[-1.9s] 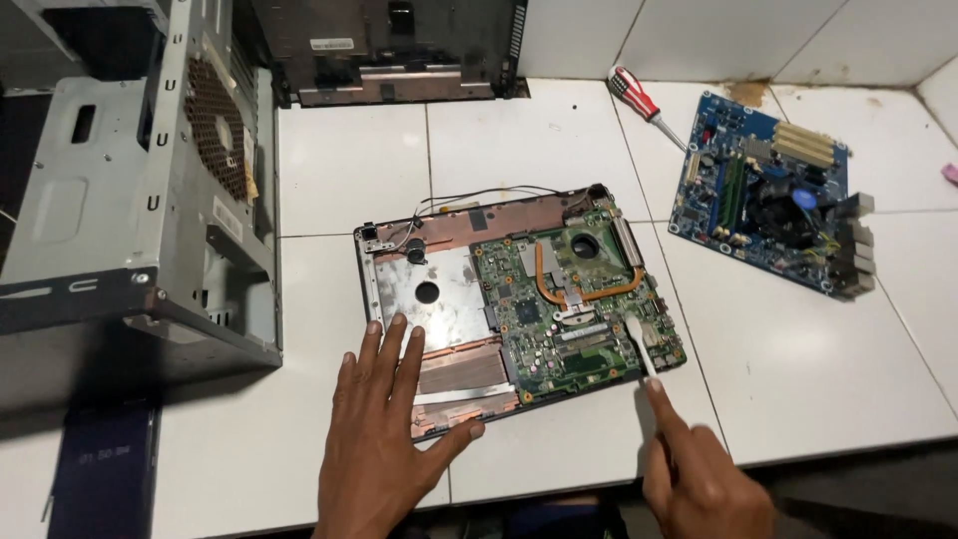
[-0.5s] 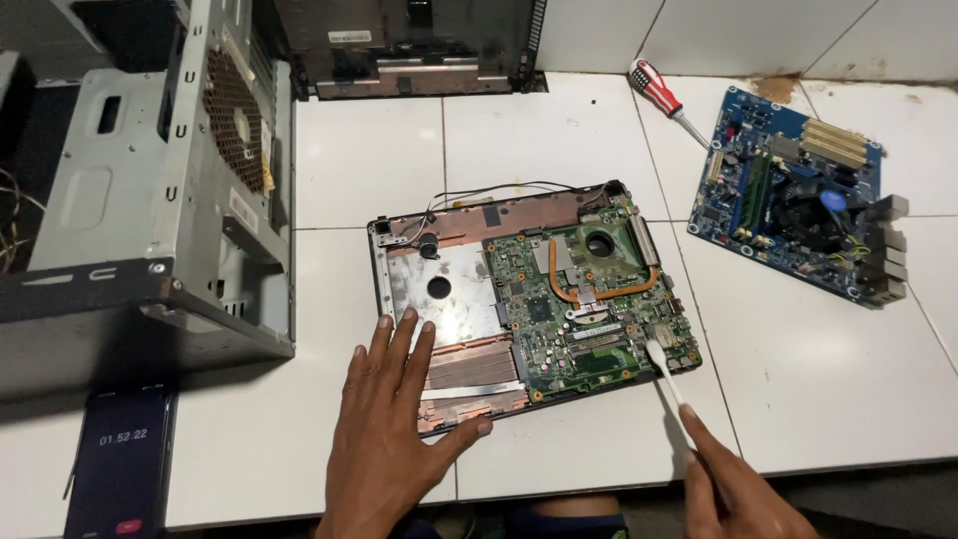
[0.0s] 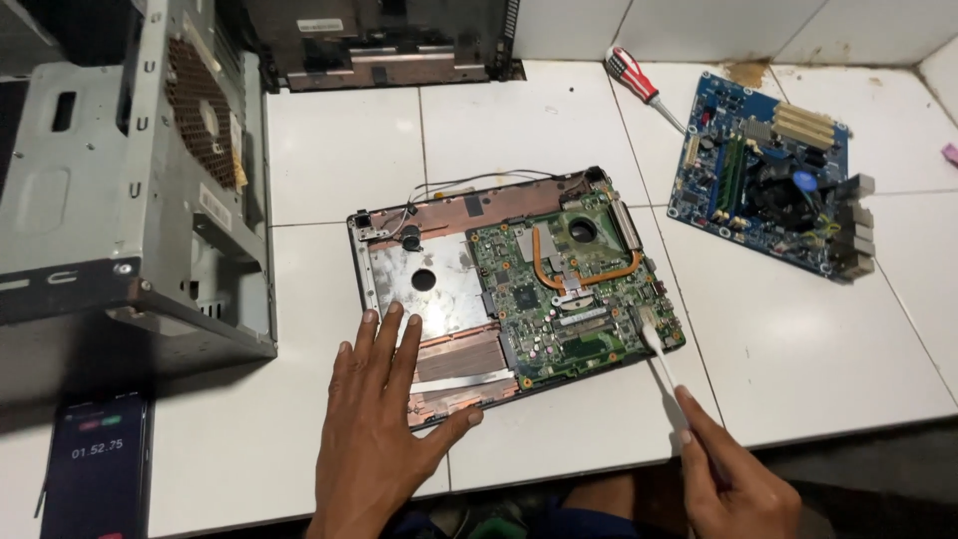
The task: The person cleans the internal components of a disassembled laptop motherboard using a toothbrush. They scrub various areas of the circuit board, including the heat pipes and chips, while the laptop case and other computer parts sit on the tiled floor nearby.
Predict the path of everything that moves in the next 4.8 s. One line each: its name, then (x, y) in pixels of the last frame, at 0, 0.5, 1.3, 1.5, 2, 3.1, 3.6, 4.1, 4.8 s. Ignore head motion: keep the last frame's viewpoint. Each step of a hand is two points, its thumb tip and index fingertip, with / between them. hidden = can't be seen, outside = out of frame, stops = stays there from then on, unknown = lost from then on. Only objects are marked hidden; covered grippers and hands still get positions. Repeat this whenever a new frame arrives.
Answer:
white and purple toothbrush: (666, 371) (677, 364) (682, 330) (664, 300) (625, 327) (560, 318) (552, 334) stops
left hand: (477, 412)/(416, 316) (481, 412)/(420, 319) (480, 408)/(420, 312) (478, 409)/(417, 314) (462, 394)/(413, 312) stops
right hand: (694, 430)/(690, 393) (709, 420)/(709, 385) (719, 392)/(706, 349) (697, 372)/(688, 326) (648, 392)/(637, 345) (591, 390)/(576, 339) (579, 415)/(562, 348) (576, 412)/(560, 346) (577, 395)/(561, 331)

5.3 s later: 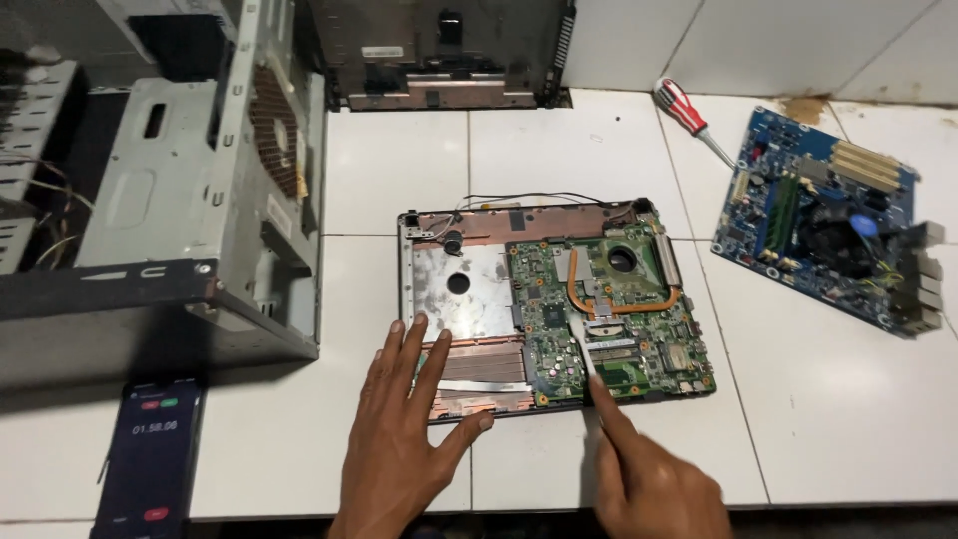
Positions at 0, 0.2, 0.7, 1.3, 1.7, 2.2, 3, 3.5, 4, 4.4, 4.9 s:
white and purple toothbrush: (585, 355) (627, 346) (647, 361) (620, 389) (661, 361) (610, 368) (608, 376) (603, 366) (604, 354) (625, 340) (601, 338)
left hand: (487, 413)/(447, 330) (489, 414)/(447, 330) (488, 413)/(448, 331) (487, 416)/(446, 333) (488, 415)/(448, 333) (492, 416)/(468, 338) (492, 420)/(463, 344) stops
right hand: (609, 439)/(598, 372) (638, 438)/(631, 374) (661, 446)/(657, 395) (661, 458)/(656, 404) (670, 448)/(669, 393) (637, 455)/(623, 398) (642, 448)/(631, 393) (642, 436)/(633, 382) (641, 424)/(632, 373) (649, 423)/(636, 372) (619, 414)/(616, 357)

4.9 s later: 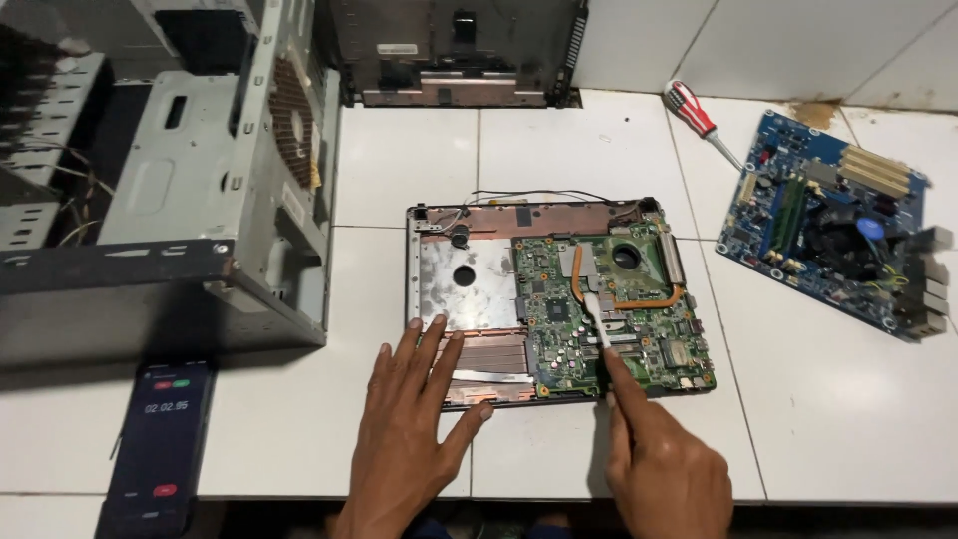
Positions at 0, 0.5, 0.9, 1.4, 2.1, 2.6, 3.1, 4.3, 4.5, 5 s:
white and purple toothbrush: (602, 331) (618, 320) (618, 322) (616, 322) (610, 338) (622, 339) (620, 332) (619, 332) (619, 332) (581, 366)
left hand: (489, 405)/(462, 333) (221, 386)/(173, 390) (223, 399)/(162, 393) (232, 396)/(167, 385) (516, 377)/(477, 315) (506, 380)/(472, 324) outside/(109, 517) outside/(122, 511) outside/(81, 502) (489, 400)/(434, 317)
right hand: (619, 407)/(617, 350) (639, 392)/(636, 345) (639, 390)/(637, 345) (638, 392)/(636, 344) (634, 419)/(624, 366) (648, 418)/(638, 365) (645, 400)/(645, 352) (642, 398)/(644, 351) (642, 400)/(644, 353) (620, 437)/(604, 380)

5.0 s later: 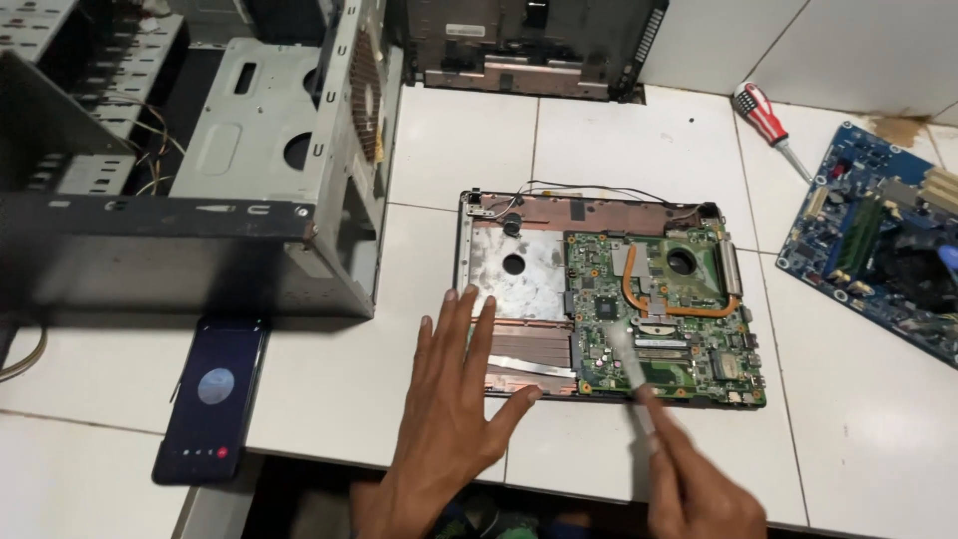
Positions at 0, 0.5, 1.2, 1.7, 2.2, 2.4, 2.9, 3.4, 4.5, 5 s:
white and purple toothbrush: (632, 367) (597, 359) (594, 356) (592, 308) (668, 391) (682, 404) (648, 393) (612, 396) (625, 367) (623, 380)
right hand: (666, 443)/(655, 384) (617, 435)/(608, 376) (604, 437)/(601, 371) (595, 392)/(596, 334) (691, 474)/(664, 415) (704, 496)/(686, 440) (696, 469)/(661, 418) (672, 464)/(648, 415) (640, 470)/(635, 396) (620, 478)/(624, 406)

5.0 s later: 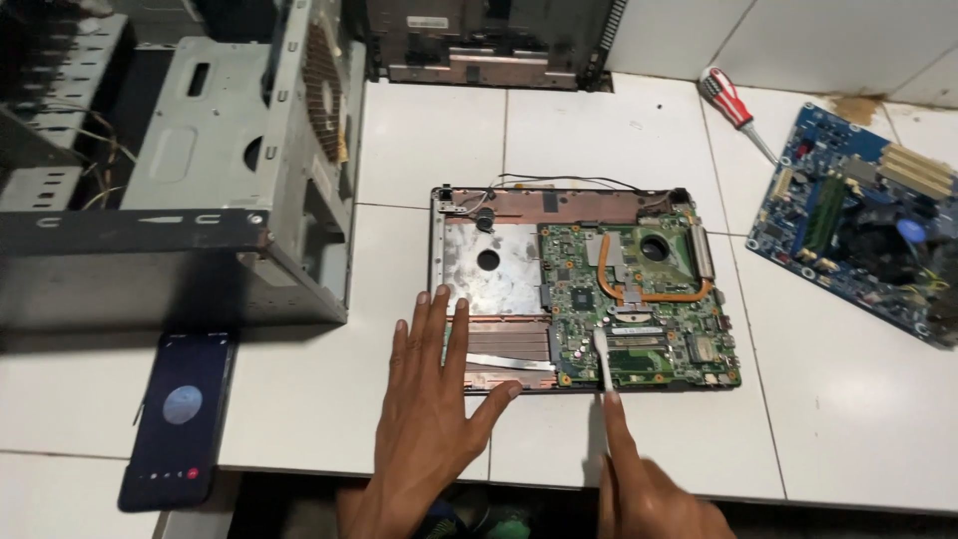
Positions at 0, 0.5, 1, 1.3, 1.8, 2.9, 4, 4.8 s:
white and purple toothbrush: (605, 370) (610, 373) (604, 368) (597, 357) (600, 364) (590, 358) (570, 359) (640, 397)
right hand: (605, 468)/(606, 395) (606, 472)/(606, 396) (603, 467)/(605, 387) (601, 459)/(602, 385) (601, 469)/(600, 392) (590, 464)/(594, 388) (577, 464)/(577, 386) (734, 463)/(677, 407)

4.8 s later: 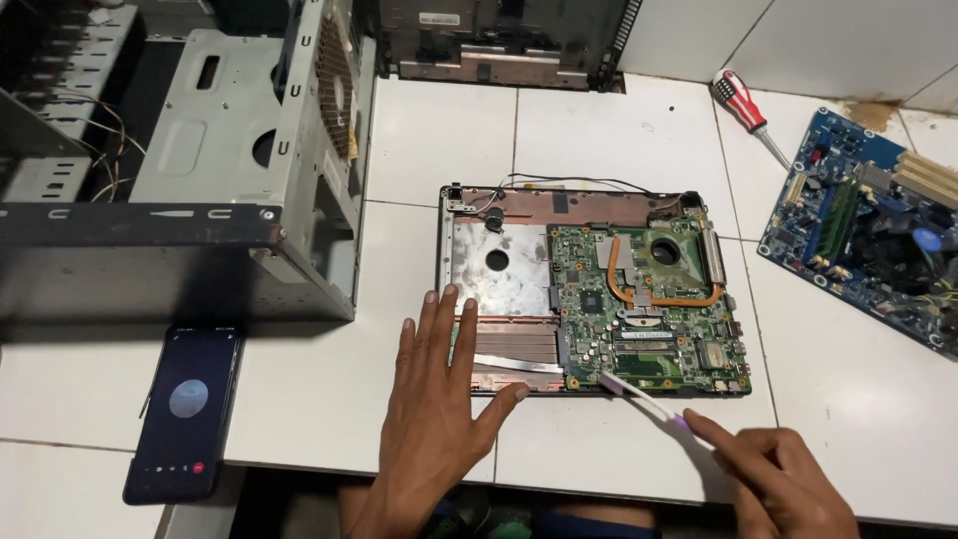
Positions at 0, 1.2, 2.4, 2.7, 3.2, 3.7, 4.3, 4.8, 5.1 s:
white and purple toothbrush: (647, 401) (662, 408) (483, 389) (462, 395) (463, 355) (591, 350) (576, 316) (584, 298) (611, 261)
left hand: (526, 387)/(472, 300) (525, 386)/(474, 300) (454, 392)/(431, 344) (454, 393)/(429, 344) (455, 393)/(431, 342) (493, 391)/(438, 309) (565, 369)/(542, 305) stops
right hand: (741, 469)/(684, 411) (705, 429)/(702, 414) (542, 427)/(524, 398) (502, 432)/(492, 409) (478, 433)/(479, 375) (619, 416)/(612, 367) (581, 395)/(580, 339) (596, 364)/(593, 313) (624, 315)/(623, 280)

